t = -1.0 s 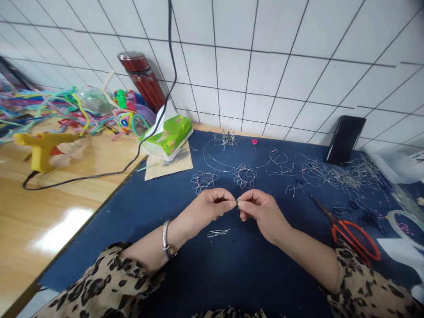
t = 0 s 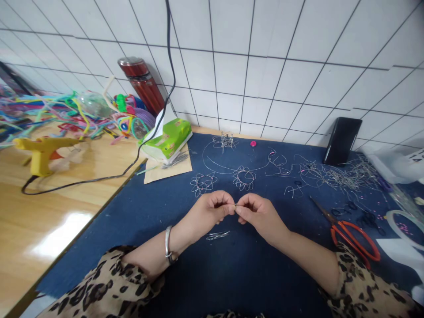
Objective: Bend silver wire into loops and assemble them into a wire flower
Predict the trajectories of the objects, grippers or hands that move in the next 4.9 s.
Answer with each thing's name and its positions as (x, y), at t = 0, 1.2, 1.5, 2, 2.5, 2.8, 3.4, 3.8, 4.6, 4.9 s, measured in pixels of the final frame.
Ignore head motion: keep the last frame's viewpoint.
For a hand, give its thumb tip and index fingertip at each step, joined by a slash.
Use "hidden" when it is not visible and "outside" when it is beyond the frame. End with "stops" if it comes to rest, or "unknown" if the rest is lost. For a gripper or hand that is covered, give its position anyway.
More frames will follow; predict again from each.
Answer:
silver wire loop chain: (235, 207) (238, 207) (237, 206) (238, 208) (237, 209) (237, 209) (236, 211) (215, 217) (223, 221) (228, 220)
short silver wire piece: hidden hidden hidden hidden hidden hidden hidden (219, 235) (227, 222) (230, 220)
left hand: (235, 207)/(234, 210) (238, 208)/(235, 208) (237, 207)/(236, 207) (239, 209)/(238, 205) (237, 208)/(237, 211) (240, 214)/(238, 217) (235, 212)/(234, 222) (215, 217)/(206, 219) (222, 221)/(225, 226) (224, 217)/(225, 221)
right hand: (238, 209)/(239, 210) (241, 205)/(243, 208) (241, 205)/(242, 208) (241, 205)/(241, 208) (241, 203)/(241, 205) (240, 206)/(241, 208) (239, 204)/(239, 211) (226, 239)/(225, 236) (234, 219)/(234, 224) (236, 220)/(234, 223)

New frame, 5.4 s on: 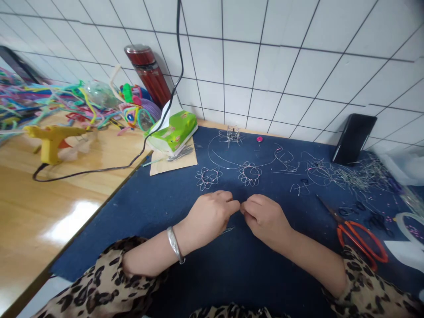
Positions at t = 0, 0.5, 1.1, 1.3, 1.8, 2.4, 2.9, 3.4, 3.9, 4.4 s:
silver wire loop chain: (239, 209) (246, 202) (243, 205) (243, 204) (246, 202) (244, 204) (244, 204) (245, 204) (243, 206) (230, 206)
left hand: (228, 208)/(231, 214) (247, 206)/(244, 208) (243, 203)/(242, 206) (244, 202)/(242, 205) (245, 198)/(245, 206) (244, 202)/(242, 208) (245, 203)/(242, 209) (242, 200)/(244, 208) (245, 204)/(241, 206) (233, 204)/(233, 206)
right hand: (247, 208)/(244, 216) (249, 200)/(248, 202) (246, 203)/(248, 204) (247, 201)/(248, 203) (248, 197)/(250, 202) (248, 199)/(250, 203) (247, 199)/(250, 204) (248, 199)/(250, 203) (246, 201)/(249, 205) (238, 211)/(237, 214)

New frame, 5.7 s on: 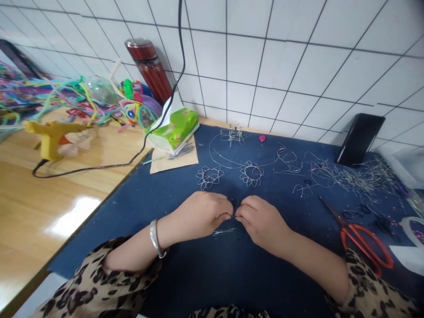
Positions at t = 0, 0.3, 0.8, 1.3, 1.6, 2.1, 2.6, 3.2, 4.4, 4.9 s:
silver wire loop chain: (232, 216) (237, 211) (244, 204) (246, 203) (244, 205) (244, 208) (245, 204) (246, 202) (223, 210) (222, 212)
left hand: (228, 214)/(230, 218) (232, 208)/(235, 214) (241, 202)/(243, 207) (245, 203)/(244, 205) (244, 203)/(243, 209) (243, 210)/(242, 209) (246, 207)/(243, 207) (247, 203)/(242, 207) (227, 201)/(227, 206) (222, 204)/(223, 208)
right hand: (240, 216)/(239, 219) (249, 212)/(245, 217) (250, 204)/(248, 209) (251, 203)/(253, 204) (248, 203)/(250, 206) (249, 207)/(249, 210) (250, 205)/(251, 206) (249, 202)/(253, 206) (235, 225)/(234, 220) (235, 226)/(237, 231)

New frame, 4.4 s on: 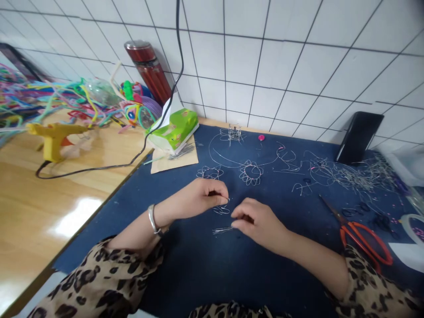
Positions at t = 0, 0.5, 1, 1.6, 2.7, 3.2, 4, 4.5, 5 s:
silver wire loop chain: (223, 208) (221, 211) (230, 219) hidden (242, 208) (244, 200) (242, 202) (245, 200) (244, 199)
short silver wire piece: hidden (224, 230) (233, 217) hidden hidden hidden hidden hidden hidden
left hand: (226, 200)/(227, 204) (222, 203)/(223, 207) (228, 215)/(233, 222) (233, 206)/(235, 210) (237, 206)/(242, 209) (245, 201)/(241, 202) stops
right hand: (235, 223)/(234, 219) (234, 225)/(236, 229) (239, 217)/(240, 221) (249, 204)/(249, 211) (247, 209)/(248, 211) (248, 199)/(251, 202) stops

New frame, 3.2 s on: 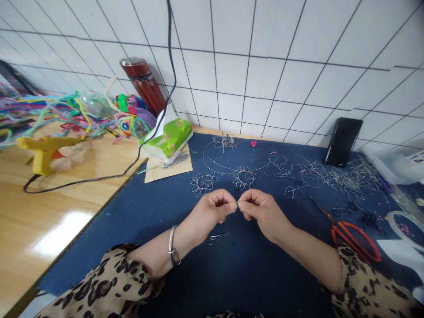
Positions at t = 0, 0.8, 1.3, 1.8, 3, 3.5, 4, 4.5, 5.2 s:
silver wire loop chain: (237, 205) (234, 207) (237, 205) (237, 204) (220, 224) (229, 215) (234, 208) (221, 221) (224, 222)
short silver wire piece: hidden hidden hidden hidden (227, 221) (230, 214) (237, 206) hidden hidden
left hand: (238, 206)/(234, 208) (238, 203)/(235, 208) (239, 204)/(236, 210) (239, 203)/(235, 210) (221, 219)/(227, 226) (222, 212)/(224, 217) (232, 207)/(235, 212) (233, 209)/(234, 211) (236, 212)/(234, 213)
right hand: (240, 204)/(243, 206) (240, 203)/(243, 206) (241, 203)/(243, 207) (242, 202)/(243, 207) (234, 218)/(234, 223) (239, 214)/(234, 217) (244, 206)/(239, 211) (239, 209)/(241, 210) (240, 212)/(242, 212)

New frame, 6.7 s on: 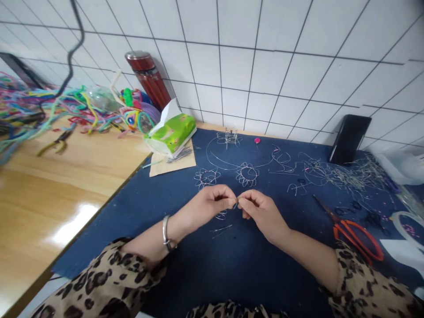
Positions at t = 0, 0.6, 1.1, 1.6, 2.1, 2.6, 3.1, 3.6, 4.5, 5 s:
silver wire loop chain: (224, 213) (220, 215) (219, 216) (223, 219) (223, 218) (224, 216) (224, 214) (234, 206) (224, 215) (223, 215)
short silver wire piece: hidden (221, 227) (221, 225) (230, 216) (235, 208) (237, 204) (239, 199) (238, 202) hidden hidden
left hand: (235, 201)/(235, 205) (220, 206)/(229, 206) (224, 206)/(226, 211) (224, 216)/(228, 220) (229, 206)/(232, 209) (226, 200)/(234, 204) (238, 200)/(238, 203) (232, 201)/(237, 206) (238, 197)/(236, 200) (238, 202)/(234, 202)
right hand: (240, 201)/(239, 203) (231, 221)/(233, 227) (230, 223)/(233, 225) (235, 215)/(237, 218) (241, 208)/(241, 212) (244, 203)/(245, 208) (248, 198)/(246, 205) (244, 205)/(244, 206) (241, 201)/(245, 201) (239, 203)/(242, 204)

